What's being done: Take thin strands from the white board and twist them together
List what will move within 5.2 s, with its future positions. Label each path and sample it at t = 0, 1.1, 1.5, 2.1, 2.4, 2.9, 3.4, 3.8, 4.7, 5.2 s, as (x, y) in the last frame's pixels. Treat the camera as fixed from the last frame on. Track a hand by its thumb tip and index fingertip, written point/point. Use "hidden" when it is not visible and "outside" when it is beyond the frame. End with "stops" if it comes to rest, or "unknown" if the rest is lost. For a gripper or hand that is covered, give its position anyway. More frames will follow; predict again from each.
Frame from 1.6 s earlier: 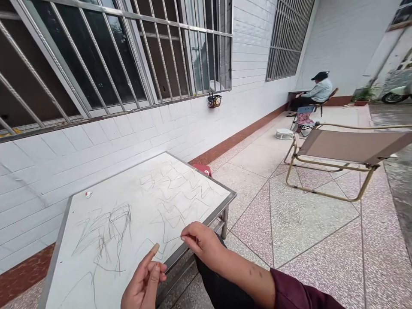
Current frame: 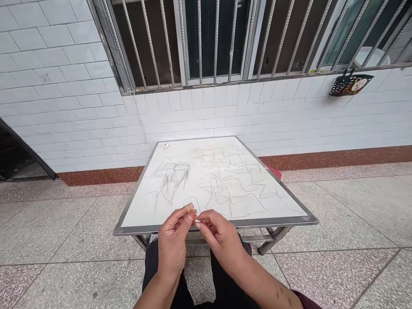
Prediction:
thin wire-like strand: (196, 220) (192, 213) (191, 216) (189, 221) (179, 230) (188, 226) (189, 231) (189, 230) (195, 230) (198, 232)
left hand: (192, 214)/(190, 206) (190, 205)/(183, 196) (186, 204)/(179, 196) (184, 206)/(177, 195) (169, 204)/(160, 192) (184, 214)/(179, 202) (187, 219)/(182, 206) (190, 224)/(186, 210) (196, 231)/(194, 216) (200, 234)/(197, 217)
right hand: (199, 223)/(197, 222) (198, 216)/(195, 222) (197, 222)/(193, 228) (195, 231)/(191, 232) (205, 230)/(198, 238) (191, 235)/(188, 236) (193, 237)/(187, 238) (194, 241)/(188, 241) (199, 239)/(198, 243) (200, 239)/(201, 240)

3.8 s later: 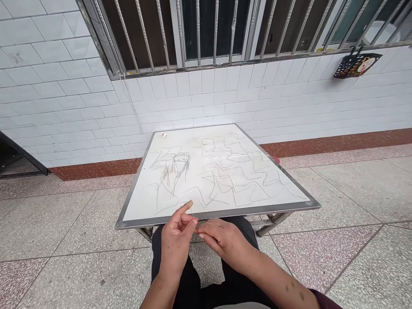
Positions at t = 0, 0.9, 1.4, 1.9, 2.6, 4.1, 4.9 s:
thin wire-like strand: (196, 223) (202, 223) (205, 225) (204, 223) (210, 228) (201, 227) (201, 222)
left hand: (198, 218)/(191, 202) (205, 224)/(200, 209) (208, 227)/(202, 209) (201, 220)/(193, 204) (210, 227)/(202, 209) (207, 230)/(199, 209) (204, 226)/(198, 209)
right hand: (202, 234)/(195, 234) (208, 233)/(206, 236) (210, 233)/(209, 233) (210, 222)/(211, 211) (219, 215)/(215, 221) (207, 230)/(205, 230) (207, 232)/(200, 227)

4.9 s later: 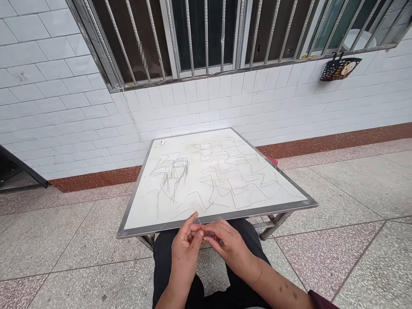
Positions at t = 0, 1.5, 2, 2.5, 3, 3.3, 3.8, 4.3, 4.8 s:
thin wire-like strand: (201, 226) (206, 230) (198, 225) (197, 218) (196, 219) (196, 219) (196, 221) (191, 231) (195, 217)
left hand: (203, 229)/(198, 214) (206, 232)/(203, 217) (181, 220)/(181, 212) (188, 224)/(188, 216) (189, 223)/(188, 214) (188, 222)/(189, 215) (190, 226)/(190, 217) (182, 223)/(182, 216) (182, 227)/(180, 217)
right hand: (207, 235)/(200, 231) (212, 229)/(206, 229) (210, 235)/(203, 234) (201, 217)/(195, 216) (200, 218)/(195, 221) (200, 218)/(196, 220) (201, 217)/(198, 220) (196, 221)/(195, 219) (201, 218)/(200, 218)

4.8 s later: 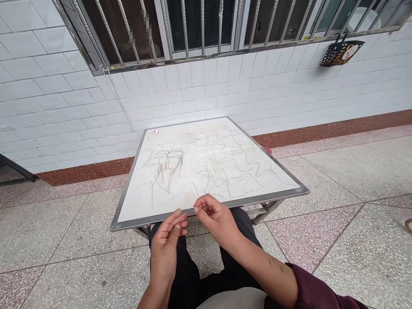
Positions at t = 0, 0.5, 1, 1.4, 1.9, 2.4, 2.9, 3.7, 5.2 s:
thin wire-like strand: (189, 209) (190, 219) (187, 220) (185, 220) (183, 224) (184, 222) (189, 216) (188, 213) (182, 227)
left hand: (176, 220)/(174, 210) (190, 222)/(182, 205) (184, 216)/(175, 204) (182, 217)/(174, 205) (183, 219)/(177, 210) (185, 217)/(181, 207) (188, 212)/(186, 203) (182, 216)/(178, 207) (176, 213)/(173, 203)
right hand: (196, 210)/(195, 211) (196, 219)/(193, 221) (193, 223)/(189, 219) (194, 221)/(186, 227) (191, 228)/(185, 233) (193, 224)/(187, 230) (193, 219)/(191, 225) (193, 215)/(192, 210) (186, 235)/(186, 230)

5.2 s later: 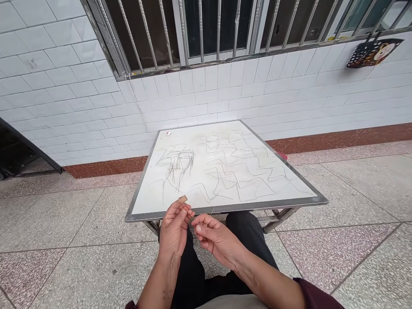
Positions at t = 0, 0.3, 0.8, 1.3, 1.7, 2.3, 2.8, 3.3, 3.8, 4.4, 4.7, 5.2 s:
thin wire-like strand: (192, 221) (194, 219) (196, 217) (190, 208) (193, 207) (193, 208) (190, 208) (206, 166) (202, 158) (199, 152) hidden hidden
left hand: (188, 207)/(185, 198) (191, 208)/(189, 199) (197, 210)/(191, 197) (170, 205)/(170, 197) (178, 207)/(178, 200) (173, 204)/(172, 199) (171, 203)/(172, 198) (152, 199)/(155, 197) (147, 198)/(148, 198) stops
right hand: (196, 228)/(196, 224) (196, 223)/(194, 225) (198, 219)/(197, 225) (205, 214)/(198, 213) (207, 211)/(200, 207) (210, 208)/(207, 209) (202, 210)/(202, 211) (208, 165)/(210, 166) unknown

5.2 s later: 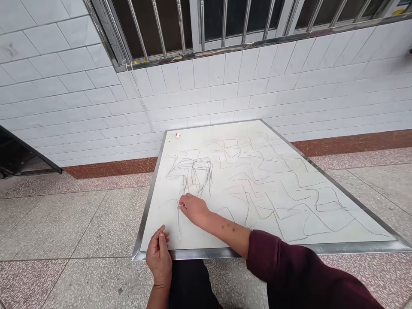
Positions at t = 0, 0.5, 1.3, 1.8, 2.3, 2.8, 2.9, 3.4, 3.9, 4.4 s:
thin wire-like strand: (179, 216) (175, 210) (219, 285) (219, 303) outside outside outside outside outside outside
left hand: (162, 233)/(162, 227) (162, 233)/(163, 227) (172, 270)/(175, 244) outside/(201, 265) (199, 302)/(190, 259) (212, 297)/(208, 270) (205, 298)/(202, 269) (216, 308)/(203, 273) outside/(209, 278) outside/(214, 280)
right hand: (181, 206)/(180, 206) (177, 210)/(175, 202) (205, 252)/(209, 254) (227, 283)/(224, 285) (238, 278)/(235, 276) outside/(231, 298) outside outside outside outside

